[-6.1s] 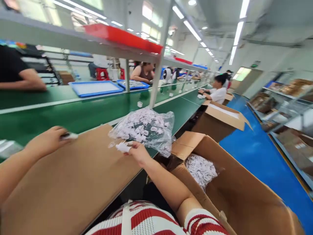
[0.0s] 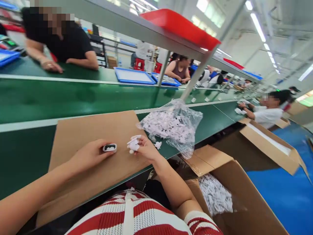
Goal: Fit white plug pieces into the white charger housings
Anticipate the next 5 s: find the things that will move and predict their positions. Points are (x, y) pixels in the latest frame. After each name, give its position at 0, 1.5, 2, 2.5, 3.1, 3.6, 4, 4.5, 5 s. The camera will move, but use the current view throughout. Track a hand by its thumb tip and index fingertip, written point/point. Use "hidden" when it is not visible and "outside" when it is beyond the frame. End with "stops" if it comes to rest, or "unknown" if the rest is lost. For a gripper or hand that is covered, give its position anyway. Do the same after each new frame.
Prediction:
white charger housing: (110, 148) (83, 150) (33, 108) outside stops
white plug piece: (133, 144) (114, 146) hidden hidden hidden hidden hidden hidden hidden
left hand: (116, 150)/(114, 147) (112, 152)/(112, 153) (98, 116)/(97, 116) (90, 123)/(79, 110) (101, 156)/(99, 146) (104, 159)/(107, 153) (105, 163)/(111, 157) (98, 156)/(103, 151) (98, 156)/(103, 151)
right hand: (127, 147)/(129, 139) (119, 149)/(112, 150) (116, 145)/(116, 139) (113, 149)/(114, 147) (105, 145)/(105, 140) unknown

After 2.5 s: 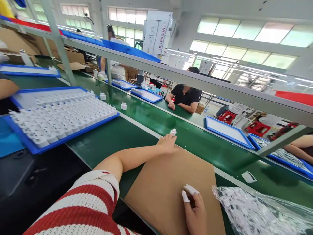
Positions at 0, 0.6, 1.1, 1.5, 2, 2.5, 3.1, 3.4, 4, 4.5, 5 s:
left hand: (177, 151)/(176, 138) (172, 187)/(175, 176) (175, 195)/(177, 190) (173, 200)/(178, 198) (172, 186)/(176, 184) (172, 185)/(176, 184) (171, 185)/(175, 185) (171, 187)/(174, 187) (168, 193)/(173, 187) stops
right hand: (183, 191)/(182, 187) (178, 179)/(179, 173) unknown

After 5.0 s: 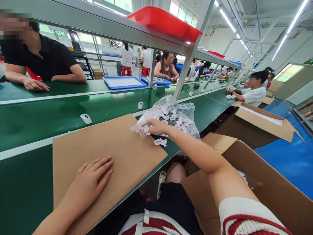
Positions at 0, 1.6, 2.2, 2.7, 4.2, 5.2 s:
white charger housing: (86, 119) (86, 119) (94, 128) (101, 137) (48, 123) outside
white charger housing: (140, 105) (140, 105) (140, 105) (140, 105) (140, 105) (101, 144)
white plug piece: hidden (130, 129) (114, 137) (116, 133) hidden hidden
white plug piece: hidden hidden hidden hidden (138, 141) (119, 140)

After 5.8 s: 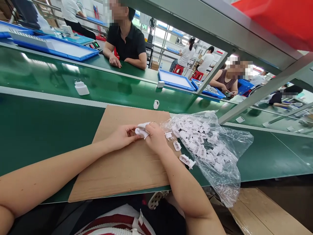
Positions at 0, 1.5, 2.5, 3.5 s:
white charger housing: (138, 132) hidden outside outside
white charger housing: (156, 104) (156, 104) (129, 130) (138, 136)
left hand: (144, 135)/(143, 132) (129, 96)/(127, 82) (137, 137)/(132, 132) (143, 140)/(142, 135)

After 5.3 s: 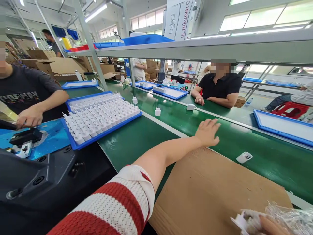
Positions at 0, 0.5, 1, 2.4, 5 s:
white charger housing: (244, 157) (236, 152) (236, 169) (231, 210) (191, 128)
left hand: (218, 138)/(218, 125) (230, 154)/(239, 150) (233, 175)/(230, 168) (235, 220)/(230, 196) (242, 192)/(225, 177)

